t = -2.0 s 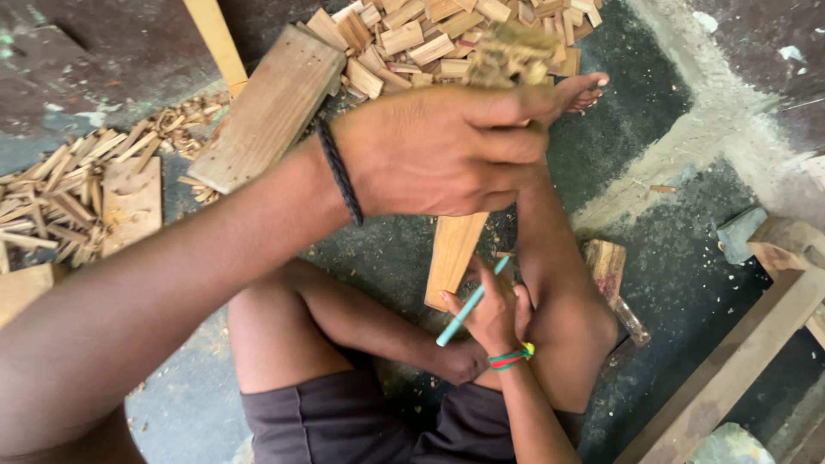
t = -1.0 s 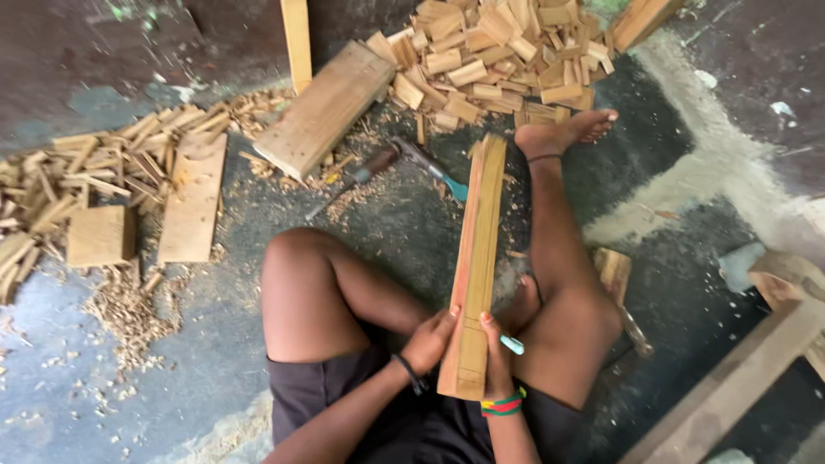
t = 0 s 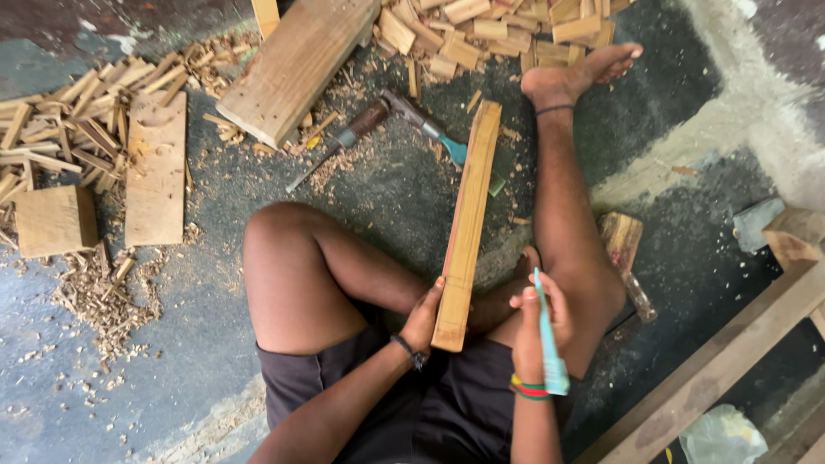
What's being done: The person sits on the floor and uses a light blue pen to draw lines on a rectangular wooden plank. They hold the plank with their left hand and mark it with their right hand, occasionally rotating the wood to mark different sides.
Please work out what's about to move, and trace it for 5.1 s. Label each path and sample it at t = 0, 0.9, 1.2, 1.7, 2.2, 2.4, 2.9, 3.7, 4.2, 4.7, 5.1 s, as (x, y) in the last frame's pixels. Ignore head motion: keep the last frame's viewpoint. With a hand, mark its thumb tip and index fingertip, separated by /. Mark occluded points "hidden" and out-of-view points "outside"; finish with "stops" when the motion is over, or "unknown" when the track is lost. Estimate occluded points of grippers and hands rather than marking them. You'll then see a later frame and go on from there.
long wooden plank with drawn lines: (468, 226) (475, 216) (473, 217) (473, 214) stops
light blue pen: (548, 335) (538, 317) (538, 314) (550, 313) (544, 310) (546, 305) (537, 305) (539, 296) (542, 305) (542, 294) (542, 297)
left hand: (438, 283)/(463, 295) (445, 281)/(466, 285) (446, 280)/(470, 284) (444, 278)/(465, 281) (445, 273)/(467, 277) (446, 275)/(468, 281) (447, 276)/(475, 287) (448, 276)/(469, 282) stops
right hand: (529, 293)/(536, 278) (495, 289)/(484, 288) (498, 290)/(491, 286) (507, 292)/(502, 284) (500, 290)/(496, 283) (503, 289)/(497, 286) (489, 287)/(488, 283) stops

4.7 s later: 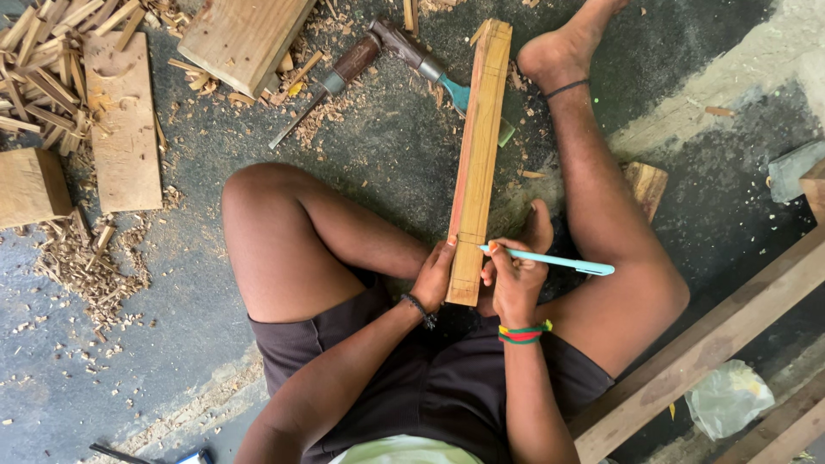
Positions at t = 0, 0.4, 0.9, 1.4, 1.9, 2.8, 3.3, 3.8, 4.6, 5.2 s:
light blue pen: (548, 259) (548, 262) (549, 265) (549, 264) (549, 270) (542, 281) (543, 285) (541, 286) (543, 273) (546, 259)
right hand: (494, 245)/(492, 242) (493, 248)/(492, 245) (495, 250)/(494, 247) (496, 251)/(494, 249) (497, 256)/(495, 253) (491, 269)/(488, 265) (492, 271)/(488, 269) (491, 273)/(487, 272) (491, 263)/(488, 260) (492, 248)/(490, 246)

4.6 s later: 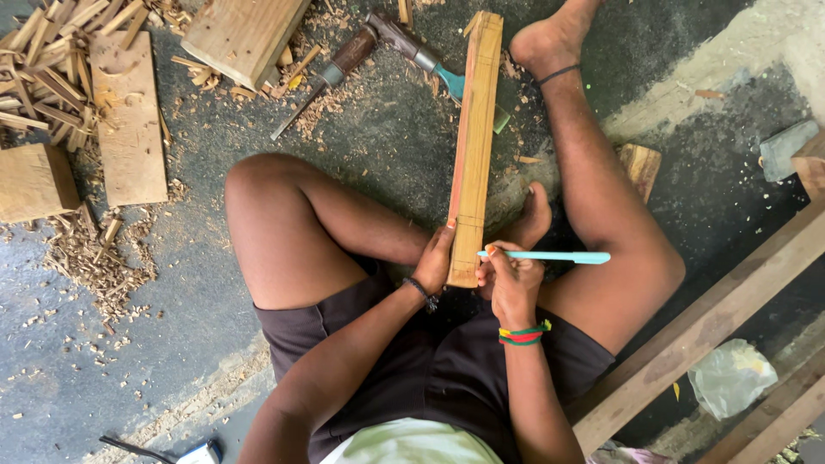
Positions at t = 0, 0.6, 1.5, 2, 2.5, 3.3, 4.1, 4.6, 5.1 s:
long wooden plank with drawn lines: (474, 150) (474, 149) (477, 148) (478, 154) (485, 156) (436, 159) (432, 143) (444, 152) (465, 149)
light blue pen: (544, 255) (546, 241) (547, 254) (572, 261) (583, 268) (627, 291) (616, 287) (633, 260) (564, 182)
left hand: (450, 221)/(470, 231) (450, 221)/(473, 233) (453, 219)/(471, 224) (451, 238)/(456, 231) (449, 232)/(470, 177) (458, 196)/(476, 157) (452, 151)/(412, 102) (458, 164)/(439, 145) (486, 152)/(456, 124)
right hand: (492, 247)/(489, 245) (493, 232)/(490, 231) (499, 250)/(496, 248) (533, 246)/(529, 247) (536, 252)/(532, 248) (578, 273)/(573, 270) (565, 262)/(562, 257) (591, 220)/(587, 219) (537, 151)/(539, 148)

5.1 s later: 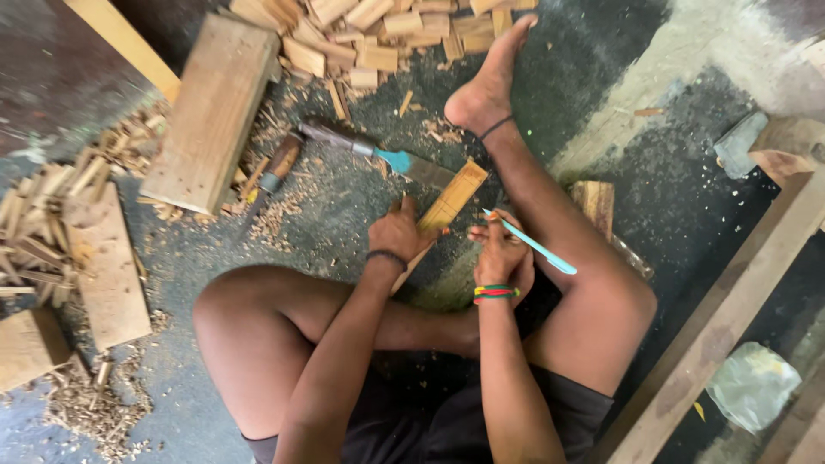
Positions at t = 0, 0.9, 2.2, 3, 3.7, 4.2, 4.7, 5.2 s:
long wooden plank with drawn lines: (427, 229) (414, 192) (464, 348) (457, 337) (447, 303) stops
light blue pen: (530, 241) (620, 248) (510, 279) (659, 341) (588, 267) (591, 257) (585, 251) (600, 241)
left hand: (447, 229)/(413, 207) (427, 200)/(405, 181) (432, 345)/(502, 259) (434, 199)/(469, 183) (414, 169)/(456, 164) (425, 169)/(460, 165) stops
right hand: (495, 217)/(497, 212) (589, 205)/(588, 203) (458, 308)/(451, 290) (603, 300)/(598, 285) (527, 226)/(524, 221) (521, 219)/(516, 218) (505, 213)/(501, 207) (502, 206)/(500, 200)

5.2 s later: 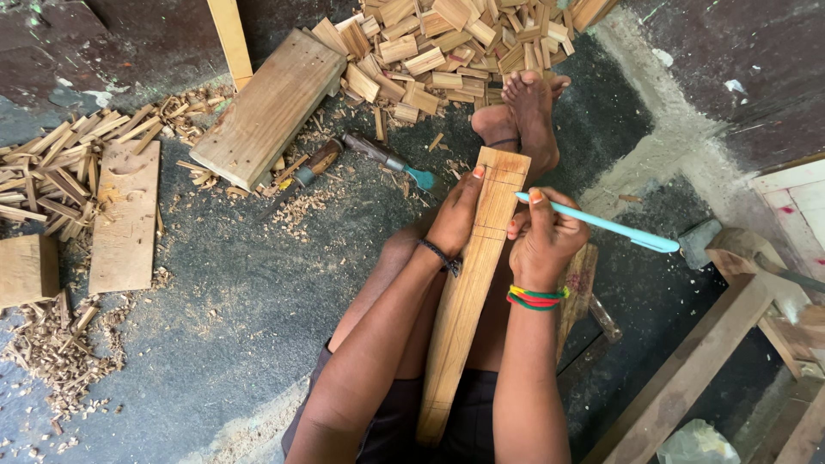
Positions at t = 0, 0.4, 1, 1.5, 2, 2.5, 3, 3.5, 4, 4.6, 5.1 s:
light blue pen: (598, 222) (605, 218) (602, 224) (611, 221) (602, 218) (607, 212) (597, 222) (592, 233) (586, 243) (588, 232) (583, 235)
left hand: (476, 170)/(497, 179) (477, 171)/(497, 176) (476, 169)/(497, 176) (478, 172)/(497, 180) (477, 169)/(502, 177) (477, 169)/(501, 176) (475, 169)/(500, 176) (474, 166)/(497, 175) (475, 163)/(491, 168) stops
right hand: (537, 191)/(534, 191) (542, 188)/(538, 187) (537, 194)/(535, 193) (542, 191)/(542, 187) (537, 189)/(535, 185) (541, 182)/(539, 180) (537, 186)/(533, 184) (533, 197)/(531, 193) (526, 206)/(525, 204) stops

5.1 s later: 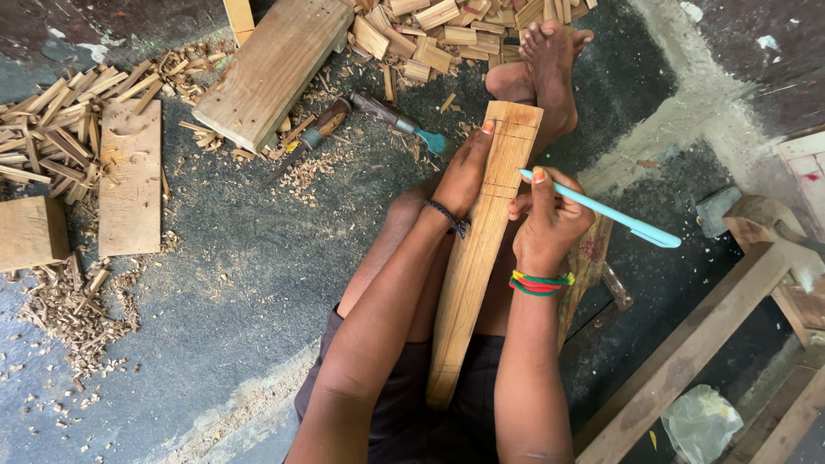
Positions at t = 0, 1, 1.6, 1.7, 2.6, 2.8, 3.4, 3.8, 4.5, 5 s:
long wooden plank with drawn lines: (474, 247) (475, 244) (471, 245) (470, 244) (457, 239) (460, 246) (463, 281) (467, 269) (488, 233) (489, 213)
light blue pen: (601, 208) (588, 223) (587, 223) (583, 228) (592, 274) (588, 278) (605, 290) (596, 297) (584, 319) (579, 327)
left hand: (483, 127)/(503, 133) (482, 123)/(498, 127) (480, 123)/(504, 129) (481, 125)/(507, 134) (462, 305)/(447, 268) (470, 302)/(448, 275) (453, 306)/(458, 313) (446, 294)/(458, 301) (477, 251)/(484, 263) (476, 239)/(488, 257)
right hand: (541, 170)/(537, 168) (530, 186)/(530, 182) (531, 188)/(527, 186) (539, 192)/(530, 195) (568, 247)/(562, 247) (562, 248)/(558, 248) (572, 266)/(563, 267) (558, 270)/(551, 269) (545, 292)/(540, 286) (534, 306)/(531, 303)

